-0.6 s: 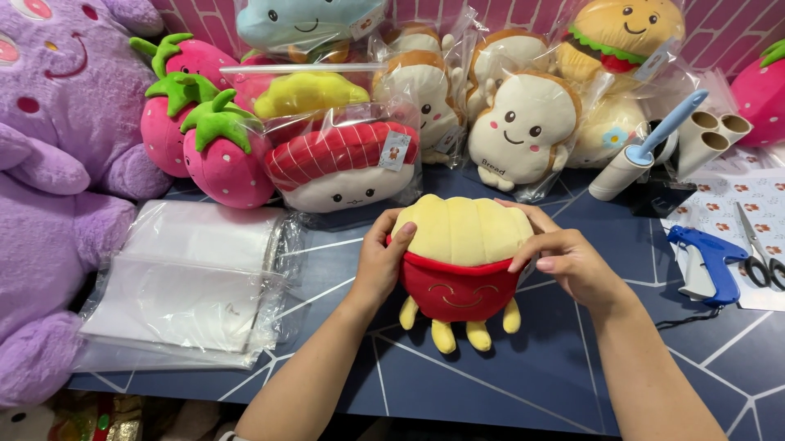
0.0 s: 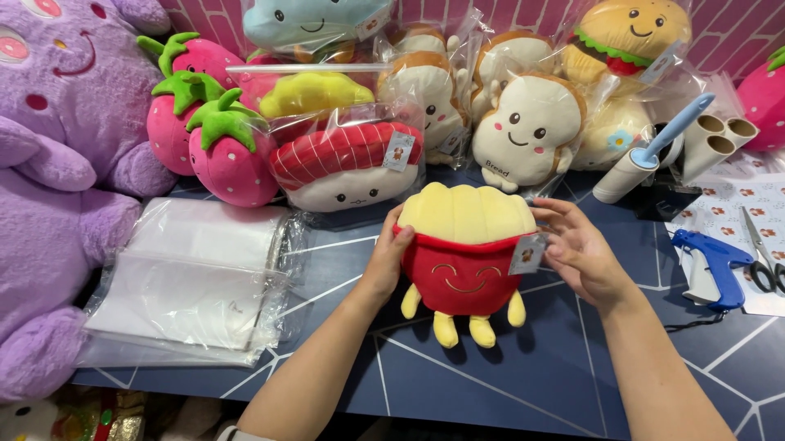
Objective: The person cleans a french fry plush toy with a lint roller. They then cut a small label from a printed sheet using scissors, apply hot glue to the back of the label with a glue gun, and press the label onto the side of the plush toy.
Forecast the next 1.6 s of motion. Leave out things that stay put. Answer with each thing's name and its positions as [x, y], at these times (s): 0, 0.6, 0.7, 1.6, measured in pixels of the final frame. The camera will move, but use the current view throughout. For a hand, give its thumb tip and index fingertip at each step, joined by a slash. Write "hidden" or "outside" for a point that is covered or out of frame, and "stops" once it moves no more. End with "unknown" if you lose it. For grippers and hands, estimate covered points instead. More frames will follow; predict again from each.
red and yellow french fry plush toy: [465, 257] [463, 253] [459, 245] [447, 233]
left hand: [412, 226]/[416, 204] [438, 249]/[419, 208] [434, 240]/[413, 206] [398, 212]/[400, 188]
right hand: [548, 253]/[537, 199] [542, 239]/[551, 241] [542, 238]/[549, 243] [475, 274]/[488, 215]

